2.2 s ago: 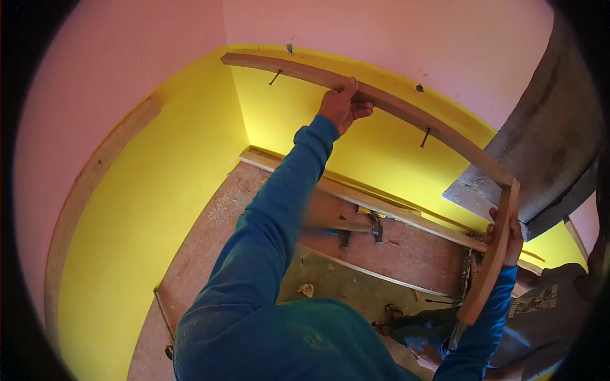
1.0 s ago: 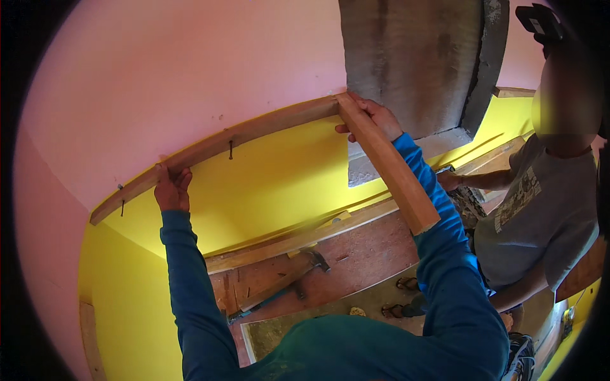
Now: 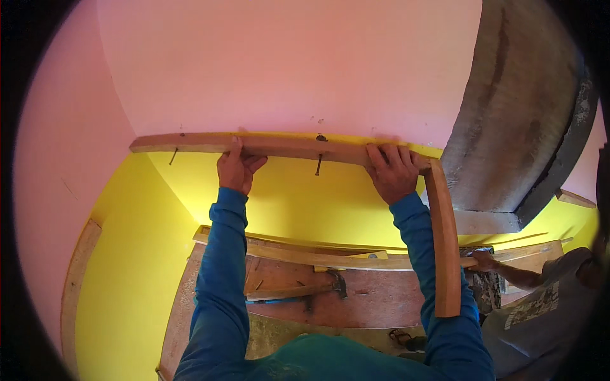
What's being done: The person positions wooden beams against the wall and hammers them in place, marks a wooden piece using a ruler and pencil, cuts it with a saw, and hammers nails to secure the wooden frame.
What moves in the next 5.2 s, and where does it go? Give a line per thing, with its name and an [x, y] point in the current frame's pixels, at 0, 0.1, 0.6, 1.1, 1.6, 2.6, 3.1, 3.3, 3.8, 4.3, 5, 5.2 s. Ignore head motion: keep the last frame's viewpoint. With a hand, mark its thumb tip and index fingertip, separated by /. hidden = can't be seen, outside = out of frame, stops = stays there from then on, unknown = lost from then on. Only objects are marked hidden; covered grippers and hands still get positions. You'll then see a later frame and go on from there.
L-shaped wooden frame: [310, 149] [309, 145] [312, 146] [312, 143] [309, 143] [312, 141] [322, 133] stops
wooden-handled claw hammer: [305, 290] [305, 290] [305, 290] [305, 290] [305, 290] [305, 290] [305, 290] [305, 290] [305, 290] [305, 290] [194, 202] [190, 204]
left hand: [236, 133]/[247, 135] [235, 131]/[246, 132] [237, 131]/[248, 136] [235, 129]/[249, 133] [236, 130]/[247, 135] [297, 245]/[281, 232] [216, 187]/[220, 182] [200, 126]/[196, 131] [234, 179]/[223, 171] [282, 299]/[278, 294] [217, 204]/[219, 211] [213, 205]/[215, 216]
right hand: [373, 164]/[372, 144] [372, 158]/[371, 141] [378, 158]/[375, 139] [377, 152]/[374, 134] [375, 152]/[373, 135] [351, 149]/[345, 119] [358, 143]/[347, 111] unknown

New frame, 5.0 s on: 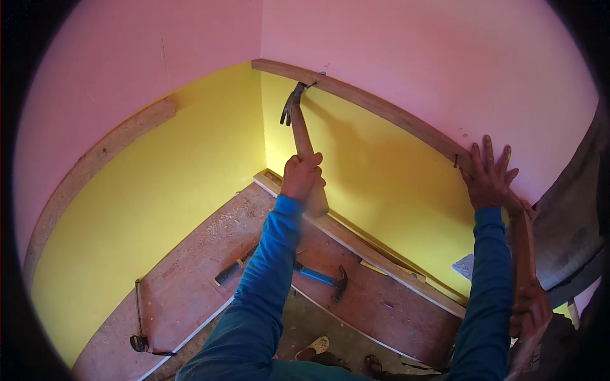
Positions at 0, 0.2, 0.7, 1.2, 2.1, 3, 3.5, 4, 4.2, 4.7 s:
L-shaped wooden frame: [442, 143] [445, 143] [451, 144] [460, 148] [458, 148] [460, 146] [459, 146] [455, 145] [458, 145] [464, 147]
wooden-handled claw hammer: [302, 138] [300, 138] [278, 166] [292, 154] [314, 143] [331, 136] [274, 166] [304, 132] [294, 127] [232, 175]
left hand: [320, 154]/[316, 161] [318, 153]/[313, 163] [323, 188]/[307, 183] [331, 167]/[321, 166] [332, 163]/[324, 162] [341, 162]/[333, 161] [329, 158]/[323, 159] [328, 152]/[323, 154] [322, 157]/[317, 160] [309, 153]/[302, 156]

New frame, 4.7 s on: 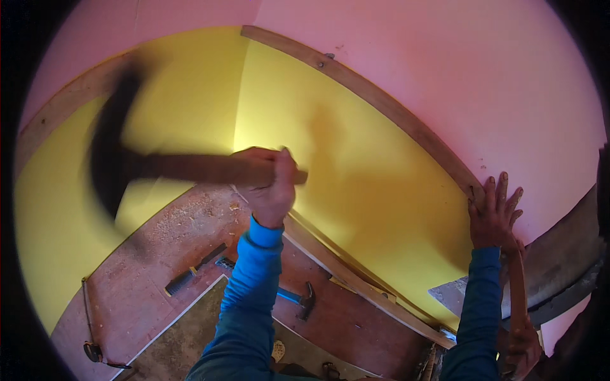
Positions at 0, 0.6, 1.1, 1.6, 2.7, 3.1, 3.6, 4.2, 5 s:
wooden-handled claw hammer: [186, 168] [296, 145] [366, 252] [386, 197] [396, 200] [386, 209] [317, 305] [357, 340] [345, 333]
long wooden beam: [391, 309] [391, 309] [391, 309] [391, 309] [391, 309] [391, 309] [391, 309] [391, 309] [363, 289]
left hand: [288, 152]/[280, 154] [316, 187]/[310, 183] [354, 235]/[351, 236] [373, 218]/[363, 214] [369, 217]/[366, 213] [357, 235]/[348, 231] [302, 312]/[286, 295] [331, 333]/[338, 325] [250, 257]/[241, 255]
right hand: [475, 201]/[490, 176] [459, 194]/[479, 168] [456, 199]/[484, 171] unknown

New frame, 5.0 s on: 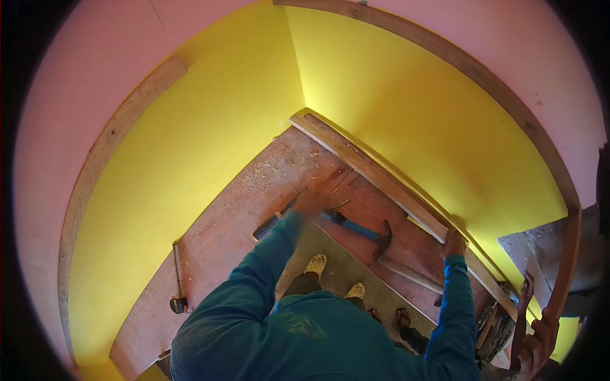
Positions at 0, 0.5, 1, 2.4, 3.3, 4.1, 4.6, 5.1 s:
long wooden beam: [438, 229] [467, 256] [469, 263] [501, 301] [535, 352] [551, 340] [508, 323] [509, 325]
left hand: [333, 196]/[325, 194] [336, 154]/[324, 151] [350, 130]/[339, 135] [275, 72]/[284, 86] [417, 254]/[435, 235] [464, 262]/[474, 241] [180, 351]/[203, 354] [480, 332]/[508, 327]
right hand: [439, 240]/[449, 225] [455, 266]/[477, 250] [508, 287]/[502, 274] [531, 316]/[531, 301] [524, 355]/[528, 342] [535, 341]/[539, 326] [530, 352]/[534, 338] [529, 352]/[535, 336]

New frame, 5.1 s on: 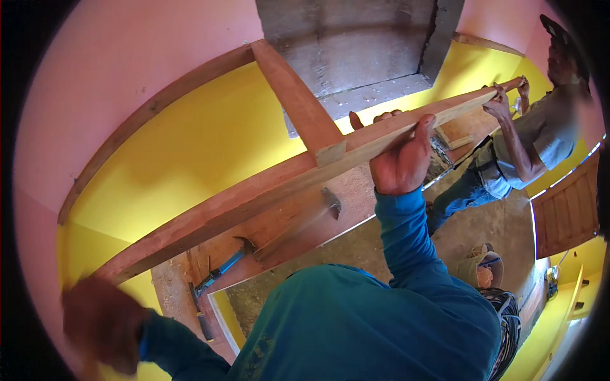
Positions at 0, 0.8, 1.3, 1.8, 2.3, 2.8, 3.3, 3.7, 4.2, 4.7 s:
long wooden beam: [319, 170] [312, 167] [345, 148] [321, 158] [338, 159] [325, 158] [332, 156] stops
orange pencil: hidden [221, 218] [270, 207] [205, 204] [325, 167] [314, 174] [305, 174] [316, 171] [313, 173] [321, 173]
left hand: [75, 301]/[52, 291] [207, 234]/[215, 214] [303, 228]/[262, 175] [216, 214]/[209, 205] [308, 176]/[305, 164] [305, 174]/[310, 166] [302, 172]/[303, 164] [307, 164]/[310, 161] [299, 163]/[306, 156] [316, 164]/[305, 169]
right hand: [437, 118]/[411, 107] [434, 124]/[403, 113] [431, 123]/[409, 117] [423, 114]/[401, 114] [434, 123]/[407, 110] [428, 126]/[401, 115] [425, 125]/[395, 115] [425, 127]/[394, 114] [418, 130]/[392, 114] [400, 134]/[375, 118]

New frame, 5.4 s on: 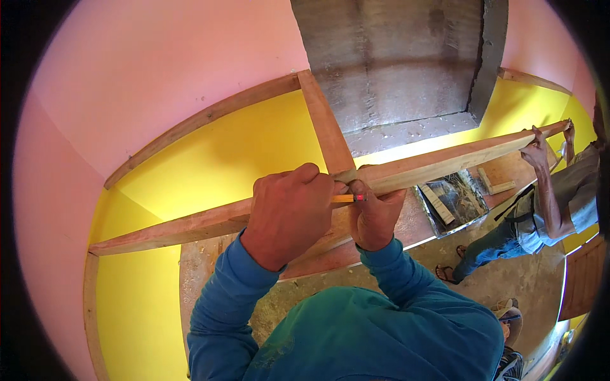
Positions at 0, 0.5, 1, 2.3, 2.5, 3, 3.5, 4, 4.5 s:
long wooden beam: [362, 181] [340, 193] [345, 194] [348, 199] [341, 200] [345, 210] [365, 227] [375, 229] [371, 227]
orange pencil: [341, 198] [223, 179] [299, 190] [275, 139] [242, 215] [253, 238] [295, 248] [306, 242] hidden
left hand: [326, 193]/[323, 190] [259, 157]/[269, 159] [314, 185]/[320, 178] [295, 155]/[290, 156] [256, 223]/[243, 198] [259, 245]/[247, 221] [298, 253]/[290, 240] [308, 251]/[302, 241] [303, 248]/[305, 235]
right hand: [355, 182]/[384, 162] [359, 179]/[389, 160] [360, 179]/[392, 159] [376, 185]/[399, 167] [369, 189]/[394, 163] [405, 198]/[399, 183] [407, 208]/[400, 204] [389, 216]/[387, 222] [370, 260]/[368, 261]

